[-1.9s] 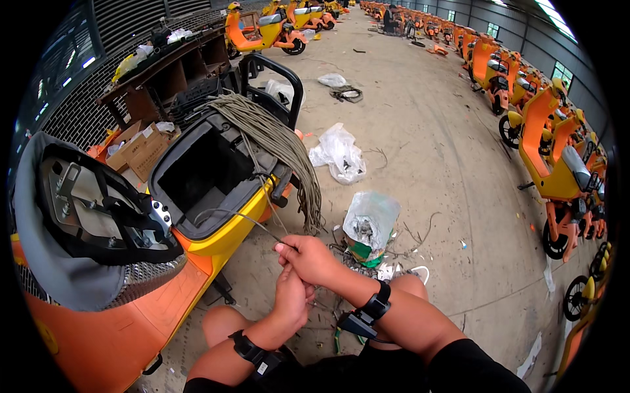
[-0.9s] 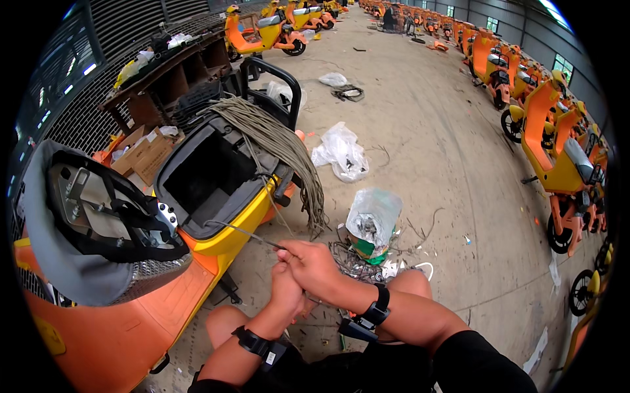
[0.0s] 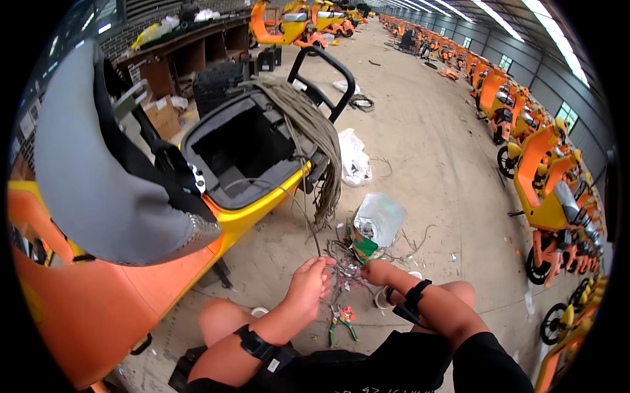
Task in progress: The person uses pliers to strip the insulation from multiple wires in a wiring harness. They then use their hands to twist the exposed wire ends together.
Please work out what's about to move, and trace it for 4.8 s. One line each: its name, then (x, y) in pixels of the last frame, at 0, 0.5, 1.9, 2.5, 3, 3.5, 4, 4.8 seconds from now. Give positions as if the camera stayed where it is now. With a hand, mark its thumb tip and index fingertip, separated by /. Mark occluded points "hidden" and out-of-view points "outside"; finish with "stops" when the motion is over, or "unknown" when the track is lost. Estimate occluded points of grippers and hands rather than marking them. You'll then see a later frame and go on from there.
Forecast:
green and yellow pliers: (340, 321) (332, 325) (368, 299) (459, 309) (369, 274) (357, 267) (363, 278) (353, 286)
grey sheathed cable: (292, 198) (279, 206) (280, 185) (297, 201) (285, 229) (288, 215) (291, 226) (289, 217)
left hand: (323, 260)/(332, 263) (303, 271)/(313, 277) (306, 233)/(311, 233) (325, 244)/(331, 250) (327, 259)/(332, 264) (327, 265)/(332, 269) (347, 274)/(351, 281) (340, 281)/(341, 289)
right hand: (359, 275)/(364, 273) (333, 339)/(339, 338) (374, 305)/(376, 304) (406, 274)/(407, 289) (352, 276)/(352, 274) (337, 282)/(333, 282) (350, 289)/(338, 288) (349, 304)/(338, 309)

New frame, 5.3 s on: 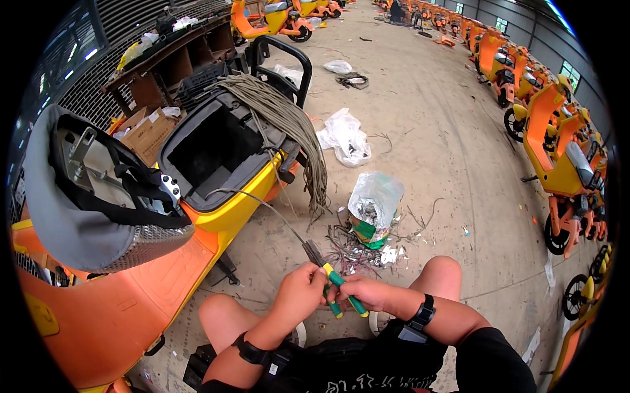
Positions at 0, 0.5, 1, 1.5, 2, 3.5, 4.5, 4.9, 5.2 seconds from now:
left hand: (321, 271)/(321, 277) (303, 255)/(310, 259) (306, 260)/(312, 267) (299, 266)/(302, 274) (307, 271)/(312, 274) (308, 272)/(312, 277) (303, 270)/(307, 277) (304, 272)/(307, 278) (289, 259)/(298, 267)
right hand: (340, 295)/(330, 300) (348, 293)/(340, 294) (349, 294)/(344, 297) (343, 298)/(338, 301) (335, 297)/(335, 296) (341, 292)/(345, 296) (333, 291)/(332, 298) (332, 293)/(339, 303) (336, 296)/(349, 303)

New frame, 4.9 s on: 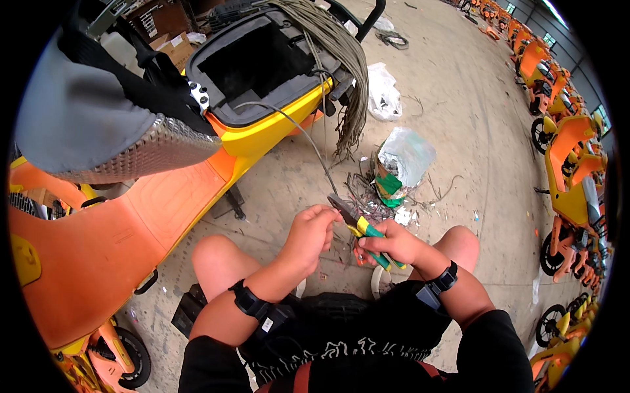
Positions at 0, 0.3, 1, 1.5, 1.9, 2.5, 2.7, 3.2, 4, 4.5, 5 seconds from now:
green and yellow pliers: (362, 227) (366, 228) (371, 236) (382, 230) (375, 226) stops
grey sheathed cable: (304, 133) (304, 133) (282, 116) (296, 125) (301, 128) stops
bunch of short thin wires: hidden (330, 212) (323, 216) (317, 219) (334, 204) (340, 199) (348, 205) (350, 212) (349, 216) (351, 214) (353, 212)
left hand: (336, 213)/(338, 220) (322, 196)/(330, 206) (300, 155)/(308, 169) (324, 176)/(329, 179) (330, 193)/(338, 188) (338, 195)/(335, 183) (348, 203)/(344, 191) (352, 206)/(350, 197) (351, 206)/(351, 205) (352, 207)/(354, 211) (355, 206)/(356, 215)
right hand: (361, 242)/(363, 254) (362, 246)/(373, 256) (369, 252)/(367, 255) (375, 235)/(370, 238) (372, 236)/(360, 228) (374, 237)/(366, 249) (370, 240)/(365, 250) (365, 243)/(360, 241) (369, 237)/(366, 244) (371, 236)/(358, 229) (367, 244)/(357, 236)

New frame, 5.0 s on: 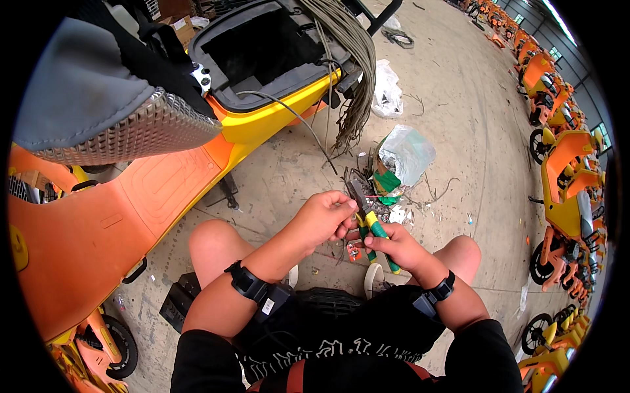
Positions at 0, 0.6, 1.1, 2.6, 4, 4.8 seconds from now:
left hand: (355, 202)/(355, 211) (349, 201)/(351, 207) (351, 206)/(352, 209) (348, 201)/(346, 197) (347, 204)/(348, 213) (352, 199)/(345, 202)

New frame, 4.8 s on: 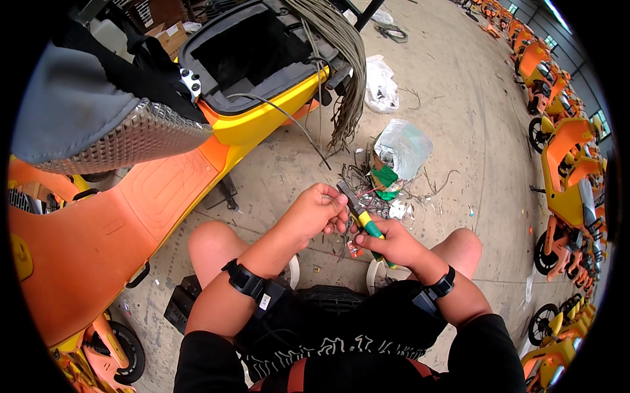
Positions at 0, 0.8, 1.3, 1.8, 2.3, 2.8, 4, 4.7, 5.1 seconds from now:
green and yellow pliers: (364, 220) (365, 217) (515, 171) (466, 267) (437, 303) (421, 321) hidden hidden hidden
bunch of short thin wires: (345, 200) (344, 188) (355, 165) (377, 177) (394, 177) (385, 179) (365, 174) (364, 182) (360, 204)
left hand: (346, 195)/(340, 199) (342, 180)/(340, 183) (353, 150)/(354, 153) (379, 165)/(377, 170) (391, 163)/(389, 168) (389, 169)/(388, 173) (363, 163)/(363, 169) (363, 166)/(362, 171) (358, 192)/(357, 194)
right hand: (357, 241)/(354, 237) (367, 235)/(360, 233) (513, 192)/(498, 181) (425, 326)/(419, 336) (432, 305)/(433, 311) (426, 320)/(425, 325) (463, 217)/(462, 209) (396, 242)/(393, 234) (370, 207)/(367, 205)

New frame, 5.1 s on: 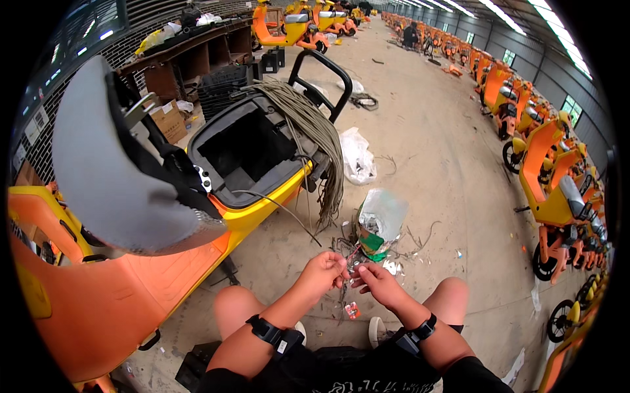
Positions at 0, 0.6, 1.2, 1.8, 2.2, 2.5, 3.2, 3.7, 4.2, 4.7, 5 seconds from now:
bunch of short thin wires: (349, 270) (352, 275) (340, 276) (349, 272) (354, 275) (355, 290) (356, 293) (338, 277) (347, 275) stops
left hand: (346, 261)/(346, 262) (345, 285)/(345, 287) (340, 275)/(338, 277) (334, 258)/(346, 260) (343, 276)/(351, 281) (354, 295)/(353, 302) (356, 295)/(354, 297) (336, 278)/(334, 281) (339, 273)/(342, 278) stops
right hand: (359, 271)/(356, 270) (371, 263)/(363, 266) (395, 248)/(388, 250) (356, 302)/(348, 296) (368, 278)/(366, 264) (364, 292)/(360, 285) (364, 294)/(363, 291) (387, 267)/(388, 264) (365, 282)/(365, 277) stops

